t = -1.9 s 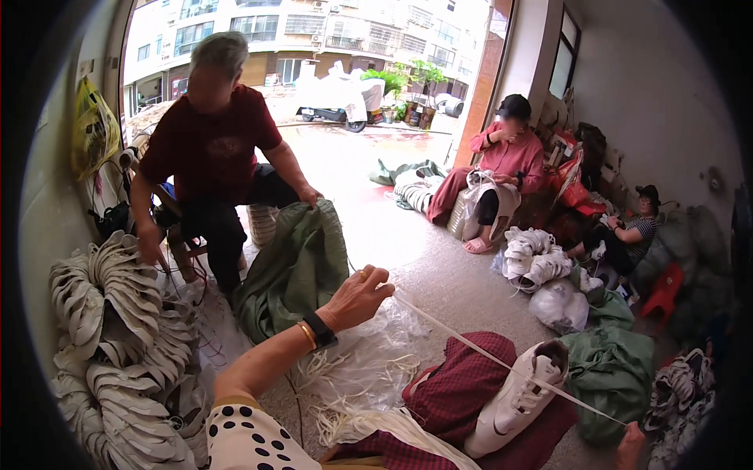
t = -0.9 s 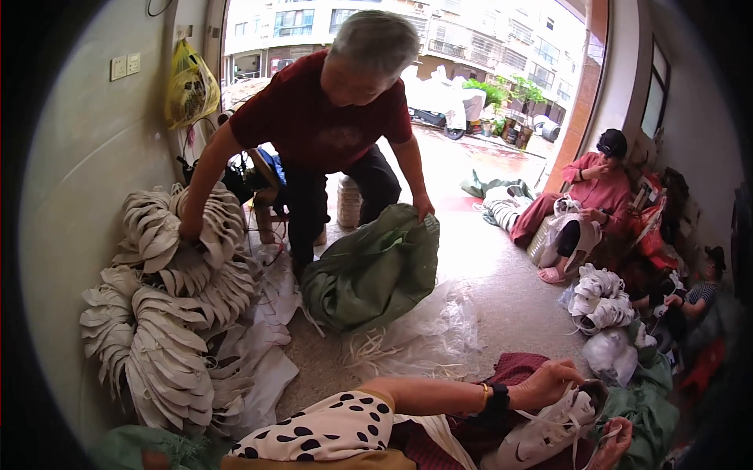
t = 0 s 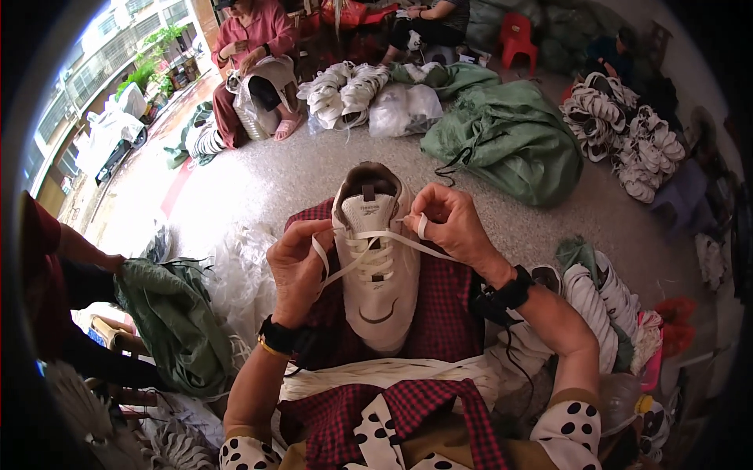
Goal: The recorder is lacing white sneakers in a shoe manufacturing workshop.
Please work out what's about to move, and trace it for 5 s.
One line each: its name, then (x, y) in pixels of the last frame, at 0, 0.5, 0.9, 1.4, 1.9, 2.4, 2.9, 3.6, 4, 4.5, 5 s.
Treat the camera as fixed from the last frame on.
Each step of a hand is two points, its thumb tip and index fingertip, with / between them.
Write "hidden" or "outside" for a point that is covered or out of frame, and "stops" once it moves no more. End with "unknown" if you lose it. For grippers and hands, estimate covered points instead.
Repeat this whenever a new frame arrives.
flat white shoelace: (374, 244) (372, 241) (376, 244) (382, 233) (383, 232) (379, 228) (381, 230) (378, 232) (390, 232) (372, 238) (378, 239)
left hand: (329, 233)/(331, 223) (327, 234)/(328, 224) (254, 220)/(253, 209) (236, 237)/(225, 216) (387, 260)/(390, 247) (383, 261)/(398, 245) (390, 264)/(406, 247) (389, 264)/(404, 249) (387, 265)/(404, 248) (332, 246)/(336, 237) (327, 232)/(320, 240)
right hand: (407, 220)/(417, 218) (400, 220)/(407, 217) (515, 161)/(517, 155) (478, 166)/(478, 157) (402, 235)/(399, 227) (403, 236)/(404, 230) (414, 244)/(416, 236) (406, 258)/(411, 248) (436, 250)/(452, 244) (463, 222)/(466, 234) (459, 241)/(469, 239)

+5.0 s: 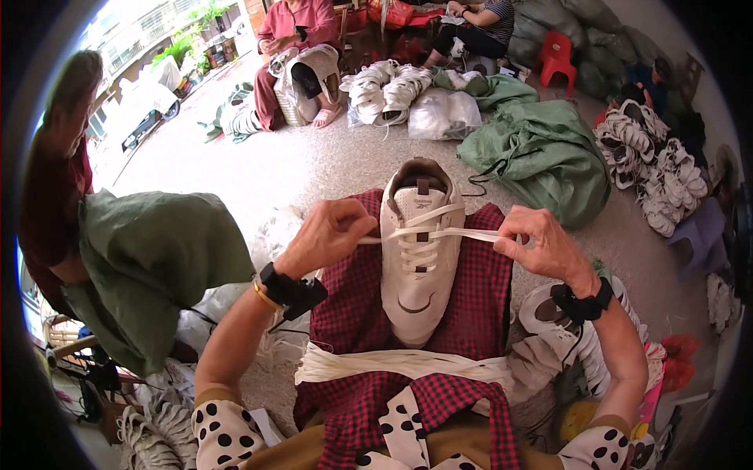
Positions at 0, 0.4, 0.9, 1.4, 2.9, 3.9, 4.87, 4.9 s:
flat white shoelace: (420, 235) (423, 235) (393, 215) (418, 230) (418, 231) (415, 229) (408, 229) (408, 229)
left hand: (369, 223)/(360, 230) (370, 235)/(361, 231) (317, 196)/(314, 196) (385, 179)/(386, 192) (391, 238)/(389, 230) (377, 236)/(377, 223) (305, 215)/(291, 179) (282, 214)/(262, 179)
right hand: (497, 246)/(505, 244) (495, 243)/(501, 240) (454, 239)/(460, 233) (458, 248)/(459, 228) (448, 244)/(441, 237) (440, 244)/(428, 198) stops

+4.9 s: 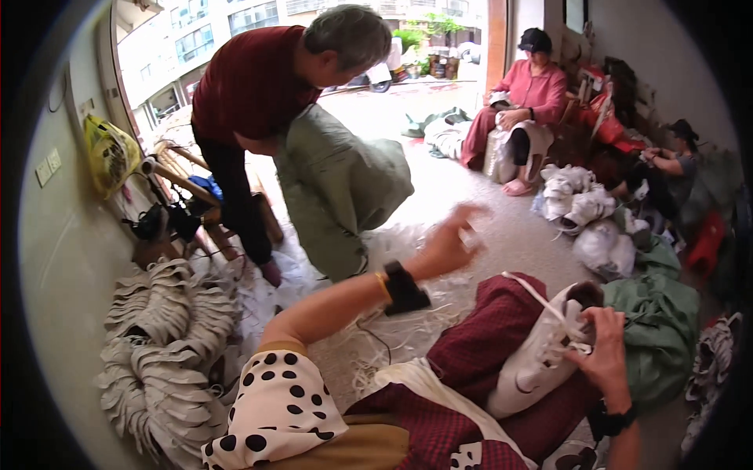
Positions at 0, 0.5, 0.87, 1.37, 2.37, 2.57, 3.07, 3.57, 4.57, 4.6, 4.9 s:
white sneaker: (542, 352) (555, 349) (549, 351) (543, 345) (548, 352) (547, 351) (546, 350) (549, 351) (556, 353) (561, 354) (551, 351)
flat white shoelace: (558, 327) (565, 326) (561, 331) (556, 321) (563, 329) (564, 329) (563, 328) (566, 329) (579, 329) (581, 331) (570, 325)
left hand: (480, 248)/(486, 212) (467, 204)/(477, 204) (681, 283)/(616, 299) (573, 435)/(484, 431) unknown

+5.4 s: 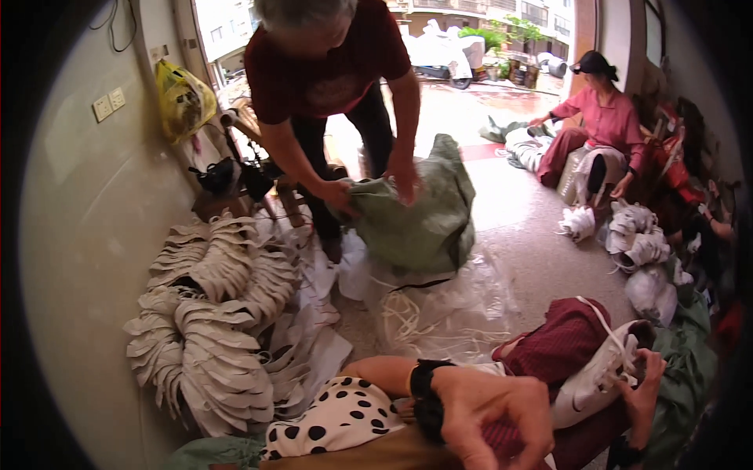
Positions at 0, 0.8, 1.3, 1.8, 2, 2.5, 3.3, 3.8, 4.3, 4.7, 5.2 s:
white sneaker: (600, 376) (593, 374) (595, 366) (588, 378) (583, 381) (584, 377) stops
flat white shoelace: (618, 354) (608, 356) (608, 356) (605, 358) (602, 360) (604, 363) (604, 362) (607, 357) stops
right hand: (619, 376)/(639, 351) (607, 379)/(628, 351) (606, 381)/(628, 351) (598, 379)/(621, 351) (602, 375)/(622, 350) (604, 379)/(625, 351) (601, 381)/(624, 353) (607, 380)/(629, 352) stops

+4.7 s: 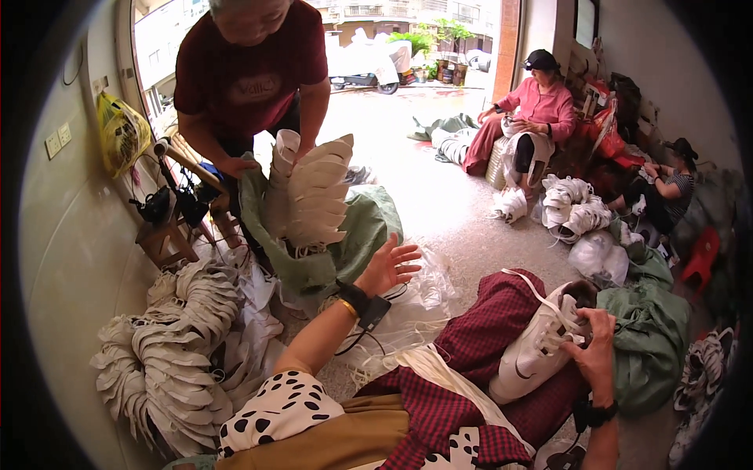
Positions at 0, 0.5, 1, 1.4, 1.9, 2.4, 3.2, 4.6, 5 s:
left hand: (392, 233)/(417, 248) (391, 240)/(415, 256) (407, 254)/(432, 268) (432, 226)/(482, 247) (484, 287)/(498, 316) (485, 293)/(497, 320) (489, 291)/(501, 309) (548, 311)/(544, 296) (548, 299)/(544, 294)
right hand: (566, 348)/(581, 316) (566, 346)/(579, 314) (568, 347)/(585, 315) (571, 349)/(590, 317) (577, 347)/(592, 315) (575, 350)/(589, 316) (570, 350)/(588, 317) (573, 341)/(583, 330) (579, 327)/(584, 321)

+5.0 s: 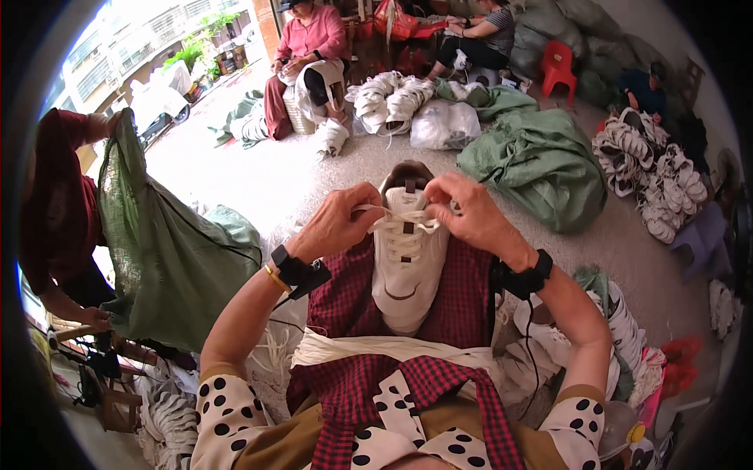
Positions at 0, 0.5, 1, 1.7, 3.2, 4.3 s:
flat white shoelace: (406, 223) (405, 225) (407, 225) (406, 228) (410, 238) (403, 226)
left hand: (379, 212)/(373, 210) (362, 222)/(364, 213) (346, 212)/(352, 202) (281, 205)/(283, 198) (408, 216)/(414, 213) (319, 188)/(330, 179)
right hand: (433, 213)/(435, 204) (425, 215)/(433, 218) (457, 215)/(462, 208) (521, 204)/(518, 199) (433, 222)/(441, 216) (470, 197)/(463, 181)

